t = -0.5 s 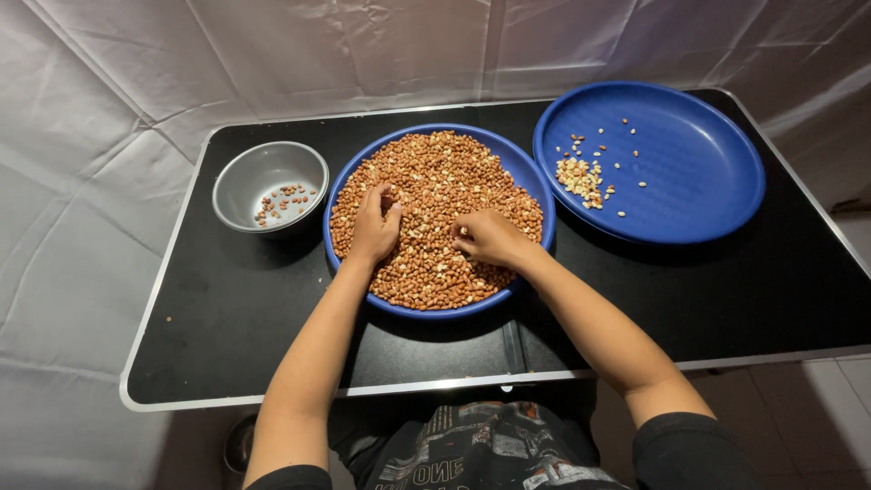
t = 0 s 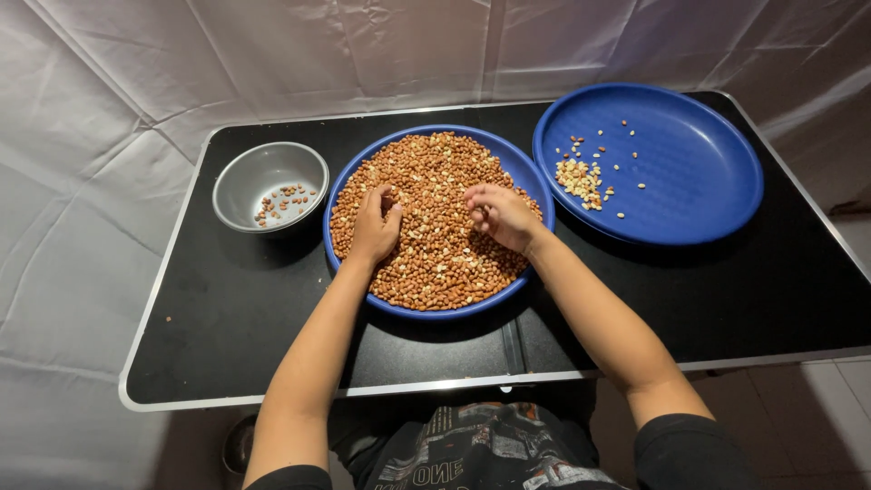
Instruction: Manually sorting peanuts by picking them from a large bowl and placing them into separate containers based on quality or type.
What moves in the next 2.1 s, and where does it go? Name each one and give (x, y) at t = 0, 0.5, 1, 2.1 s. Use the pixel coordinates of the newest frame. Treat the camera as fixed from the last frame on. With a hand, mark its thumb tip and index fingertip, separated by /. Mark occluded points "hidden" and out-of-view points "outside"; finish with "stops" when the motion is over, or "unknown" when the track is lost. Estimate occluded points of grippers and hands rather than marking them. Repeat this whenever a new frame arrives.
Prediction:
few pale peanuts: (483, 211) (466, 235) (448, 260) (509, 192)
right hand: (473, 194)/(465, 193) (445, 266)/(430, 261) (442, 267)/(436, 263) (504, 178)/(496, 175)

